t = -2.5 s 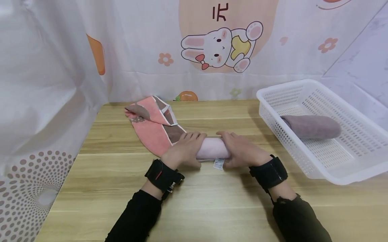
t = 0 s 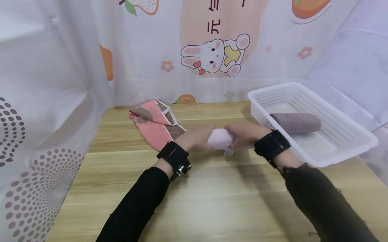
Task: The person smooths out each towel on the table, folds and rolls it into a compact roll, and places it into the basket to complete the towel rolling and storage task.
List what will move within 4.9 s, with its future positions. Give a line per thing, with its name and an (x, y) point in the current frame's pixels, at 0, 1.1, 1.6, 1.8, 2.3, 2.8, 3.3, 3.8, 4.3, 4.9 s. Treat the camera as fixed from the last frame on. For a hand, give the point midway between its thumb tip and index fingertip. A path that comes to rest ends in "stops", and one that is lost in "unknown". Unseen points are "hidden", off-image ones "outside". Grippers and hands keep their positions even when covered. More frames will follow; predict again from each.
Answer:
rolled pale pink towel: (219, 138) (333, 130) (315, 137) (313, 137) (300, 130) stops
pink and brown bear towel: (156, 123) (156, 123) (156, 123) (156, 123) (156, 123) (156, 123) (156, 123) (156, 123) (162, 127) (181, 127)
left hand: (219, 141) (323, 138) unknown
right hand: (234, 141) (338, 139) (321, 145) (320, 146) (309, 120) (266, 122) (240, 144) (210, 143) (190, 143) (207, 133)

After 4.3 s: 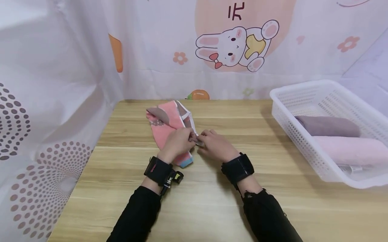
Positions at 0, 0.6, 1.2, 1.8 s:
pink and brown bear towel: (171, 126) (191, 127) (209, 128) (201, 135)
left hand: (196, 142) (193, 147) (185, 127) (213, 134)
right hand: (201, 144) (221, 136) (256, 117) (209, 125)

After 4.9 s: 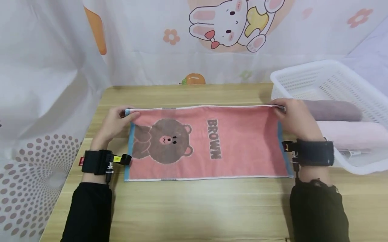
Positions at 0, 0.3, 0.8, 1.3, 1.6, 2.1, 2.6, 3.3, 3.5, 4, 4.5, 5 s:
pink and brown bear towel: (207, 143) (205, 143) (208, 157) (208, 159) (208, 159) (208, 158) (207, 158) (207, 156) (210, 154) (219, 151) (228, 151) (226, 153)
left hand: (141, 113) (133, 122) (132, 164) (141, 164) (151, 157) (145, 151) (145, 156) (146, 156) (148, 156) (160, 155) (174, 151) (181, 152)
right hand: (276, 107) (288, 116) (298, 156) (283, 167) (269, 154) (279, 149) (285, 155) (284, 143) (285, 134) (283, 116) (273, 115) (256, 117)

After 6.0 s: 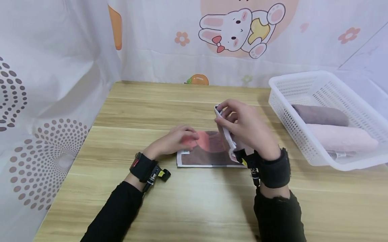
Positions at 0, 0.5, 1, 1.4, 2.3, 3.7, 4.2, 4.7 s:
pink and brown bear towel: (218, 148) (206, 150) (219, 144) (218, 145) (210, 153) (200, 162) (201, 165) (204, 162)
left hand: (200, 144) (198, 139) (186, 135) (184, 129) (182, 151) (196, 131) (195, 127) (192, 133)
right hand: (219, 116) (198, 125) (184, 136) (182, 138) (204, 149) (217, 133) (216, 133) (223, 134)

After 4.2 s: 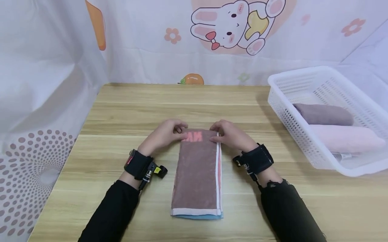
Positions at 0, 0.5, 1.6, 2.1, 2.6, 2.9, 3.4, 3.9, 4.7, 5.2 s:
pink and brown bear towel: (198, 172) (201, 169) (199, 172) (199, 172) (200, 169) (201, 162) (202, 163) (200, 164) (199, 172) (200, 174)
left hand: (191, 131) (187, 138) (189, 150) (192, 140) (191, 140) (189, 141) (193, 147) (191, 155) (193, 156) (192, 153)
right hand: (213, 137) (220, 139) (216, 147) (217, 144) (217, 143) (219, 141) (218, 143) (216, 150) (214, 154) (215, 157)

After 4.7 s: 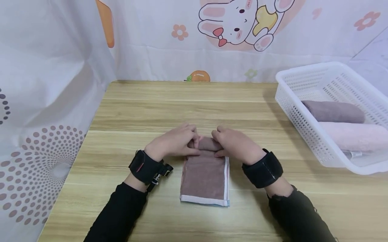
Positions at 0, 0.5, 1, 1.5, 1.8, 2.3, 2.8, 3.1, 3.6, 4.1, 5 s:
pink and brown bear towel: (206, 169) (207, 170) (208, 170) (208, 168) (209, 158) (209, 158) (210, 161) (210, 162) (209, 160) (209, 160) (209, 146)
left hand: (200, 153) (198, 150) (197, 150) (198, 149) (196, 144) (195, 144) (194, 155) (198, 155) (198, 148) (202, 149) (198, 142)
right hand: (220, 151) (221, 154) (220, 149) (223, 151) (227, 146) (229, 148) (227, 158) (227, 157) (224, 151) (224, 152) (226, 145)

